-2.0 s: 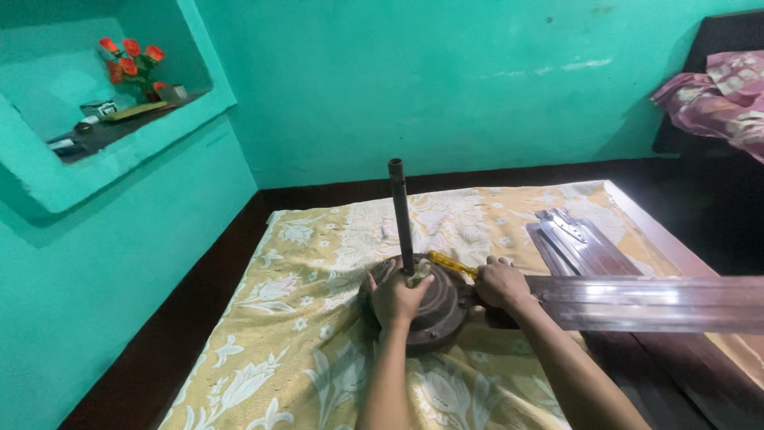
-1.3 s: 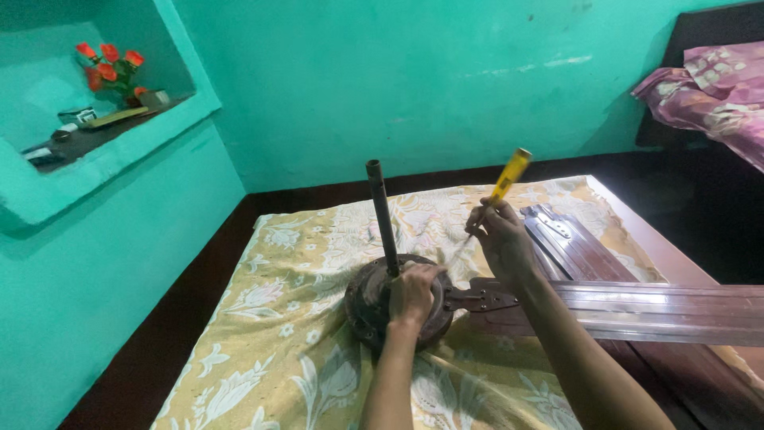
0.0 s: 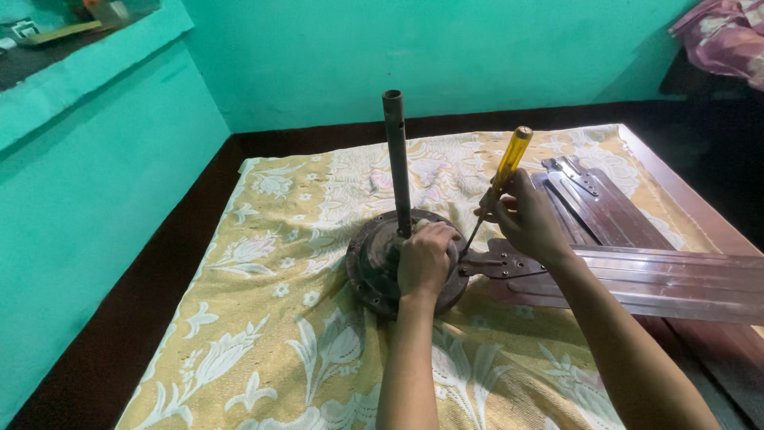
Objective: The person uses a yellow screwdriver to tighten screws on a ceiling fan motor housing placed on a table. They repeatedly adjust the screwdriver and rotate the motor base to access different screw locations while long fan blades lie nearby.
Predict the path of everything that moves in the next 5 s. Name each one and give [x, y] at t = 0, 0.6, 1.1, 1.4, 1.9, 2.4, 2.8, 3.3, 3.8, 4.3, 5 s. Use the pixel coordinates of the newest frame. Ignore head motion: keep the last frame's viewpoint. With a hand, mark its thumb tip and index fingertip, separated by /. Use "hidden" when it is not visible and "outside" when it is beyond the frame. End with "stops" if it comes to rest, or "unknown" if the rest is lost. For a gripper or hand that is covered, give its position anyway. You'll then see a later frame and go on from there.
yellow screwdriver: [497, 186] [465, 190] [476, 193] [481, 191] [466, 193] [480, 192] [480, 192] [481, 194] [481, 192] [480, 194] [465, 196]
left hand: [441, 239]/[455, 234] [466, 232]/[462, 229] [456, 224]/[457, 208] [443, 235]/[449, 213] [446, 234]/[457, 240] [445, 240]/[459, 244] [443, 242]/[455, 244] [442, 242]/[455, 246] [443, 241]/[452, 241] [442, 237]/[455, 209] [441, 245]/[452, 205]
right hand: [491, 197]/[495, 182] [456, 204]/[471, 177] [479, 137]/[494, 97] [492, 134]/[490, 115] [464, 145]/[455, 132] [484, 135]/[491, 119] [482, 140]/[490, 125] [472, 144]/[498, 133] [470, 147]/[502, 134] [482, 137]/[495, 131] [456, 148]/[470, 133]

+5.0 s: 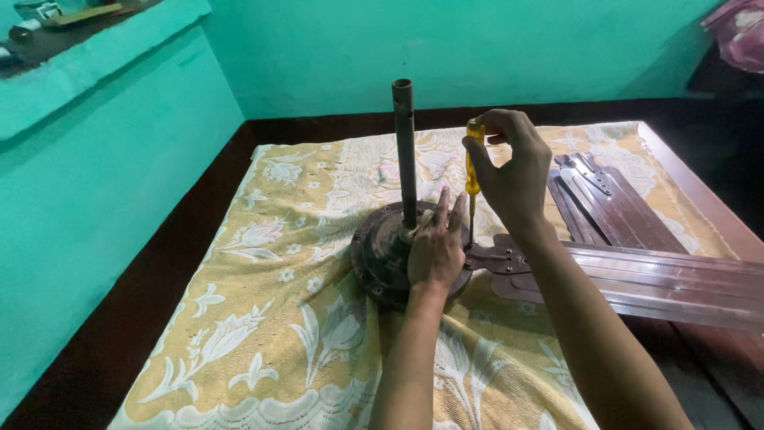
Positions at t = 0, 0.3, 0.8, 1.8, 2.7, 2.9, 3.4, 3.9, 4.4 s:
left hand: [447, 236]/[461, 196] [447, 233]/[457, 193] [447, 232]/[456, 190] [450, 234]/[457, 202] [447, 233]/[454, 205] [448, 230]/[453, 205] [448, 234]/[453, 206] [449, 233]/[455, 209] [448, 233]/[454, 216]
right hand: [466, 137]/[481, 122] [472, 137]/[481, 123] [488, 131]/[489, 113] [490, 130]/[505, 102] [469, 130]/[496, 123] [485, 126]/[506, 114] [481, 124]/[496, 121] [478, 128]/[499, 118] [470, 135]/[497, 117]

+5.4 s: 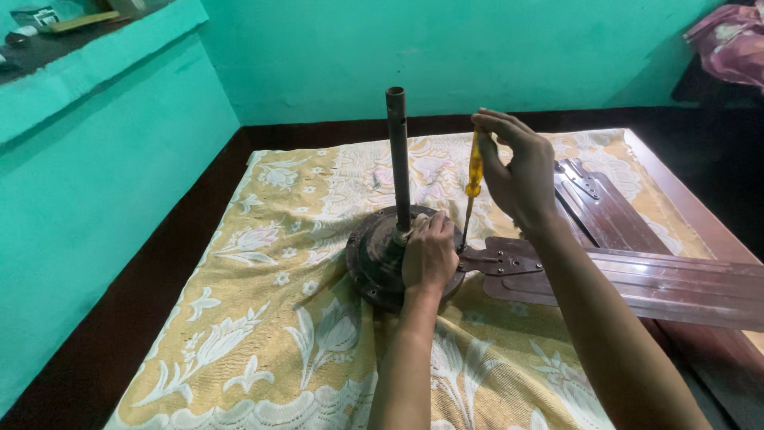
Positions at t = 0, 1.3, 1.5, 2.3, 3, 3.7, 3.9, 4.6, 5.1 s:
right hand: [478, 132]/[472, 113] [480, 132]/[484, 113] [468, 143]/[487, 123] [482, 136]/[481, 108] [467, 141]/[487, 118] [482, 136]/[487, 103] [471, 142]/[479, 117] [448, 160]/[479, 125] [457, 152]/[485, 119]

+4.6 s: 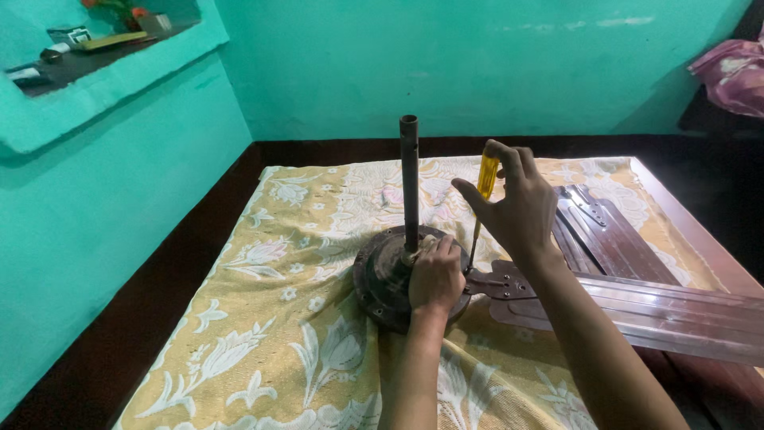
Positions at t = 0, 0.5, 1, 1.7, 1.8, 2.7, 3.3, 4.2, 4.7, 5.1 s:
yellow screwdriver: [481, 207] [485, 209] [492, 210] [503, 189] [509, 240] [493, 259] [567, 253] [496, 228] [493, 228] [486, 230]
left hand: [448, 260]/[455, 257] [451, 261]/[455, 254] [450, 261]/[455, 254] [450, 260]/[455, 253] [450, 265]/[453, 254] [456, 263]/[455, 253] [452, 269]/[462, 252] [436, 267]/[452, 241] [433, 266]/[448, 239] [485, 256]/[472, 214]
right hand: [461, 184]/[492, 153] [470, 177]/[498, 148] [505, 170]/[509, 132] [480, 196]/[487, 191] [465, 239]/[471, 235] [471, 263]/[475, 262] [525, 242]/[528, 240] [488, 202]/[512, 192] [480, 203]/[512, 186] [467, 209]/[506, 183]

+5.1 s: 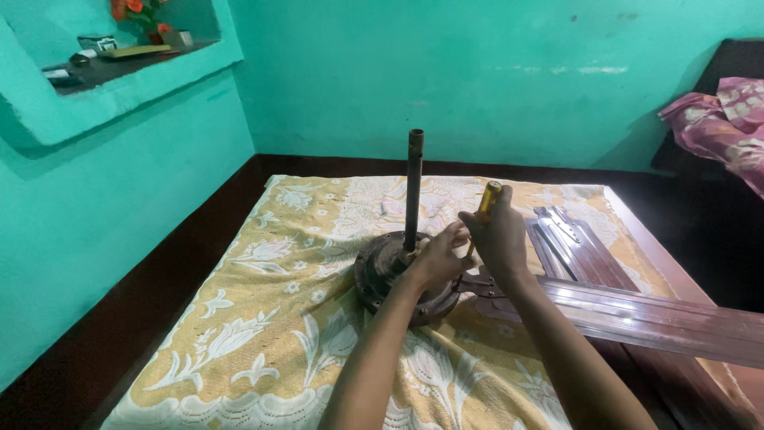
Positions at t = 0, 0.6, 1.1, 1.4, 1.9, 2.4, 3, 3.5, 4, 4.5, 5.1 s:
left hand: [476, 257]/[466, 220] [473, 243]/[463, 236] [475, 233]/[473, 219] [486, 243]/[472, 238] [488, 234]/[491, 221] [491, 232]/[487, 219] [490, 231]/[485, 219] [490, 232]/[484, 219] [489, 231]/[484, 219] [490, 233]/[482, 221] [487, 216]/[481, 210]
right hand: [461, 213]/[496, 192] [471, 199]/[467, 168] [457, 192]/[473, 184] [477, 206]/[484, 200] [488, 195]/[511, 183] [485, 192]/[503, 179] [484, 192]/[501, 178] [482, 191]/[499, 180] [481, 191]/[499, 180] [488, 190]/[496, 181] [478, 187]/[486, 183]

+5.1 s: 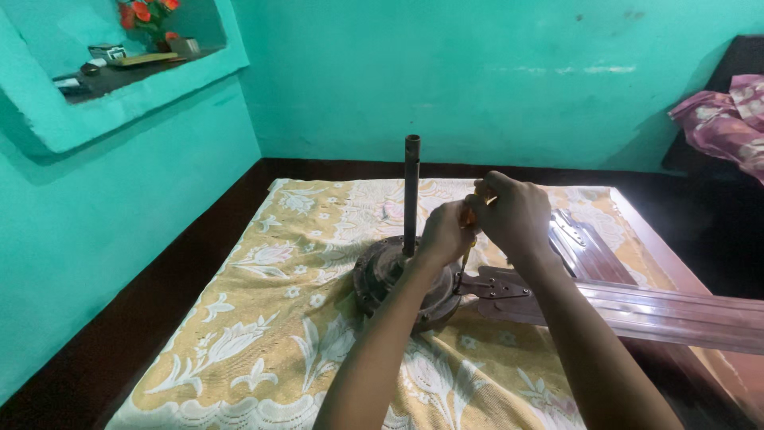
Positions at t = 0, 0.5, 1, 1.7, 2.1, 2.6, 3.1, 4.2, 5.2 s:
yellow screwdriver: [468, 235] [465, 236] [474, 235] [479, 240] [490, 242] [483, 236] [486, 242] [472, 237] [479, 237]
left hand: [484, 222]/[478, 216] [472, 222]/[468, 212] [483, 221]/[484, 210] [442, 252]/[391, 221] [430, 259]/[410, 247] [428, 257]/[406, 244] stops
right hand: [474, 193]/[482, 189] [458, 200]/[467, 190] [481, 189]/[492, 181] [485, 196]/[492, 191] [522, 174]/[519, 200] [496, 197]/[484, 193] [509, 191]/[507, 188] [495, 198]/[485, 200] [499, 193]/[495, 175]

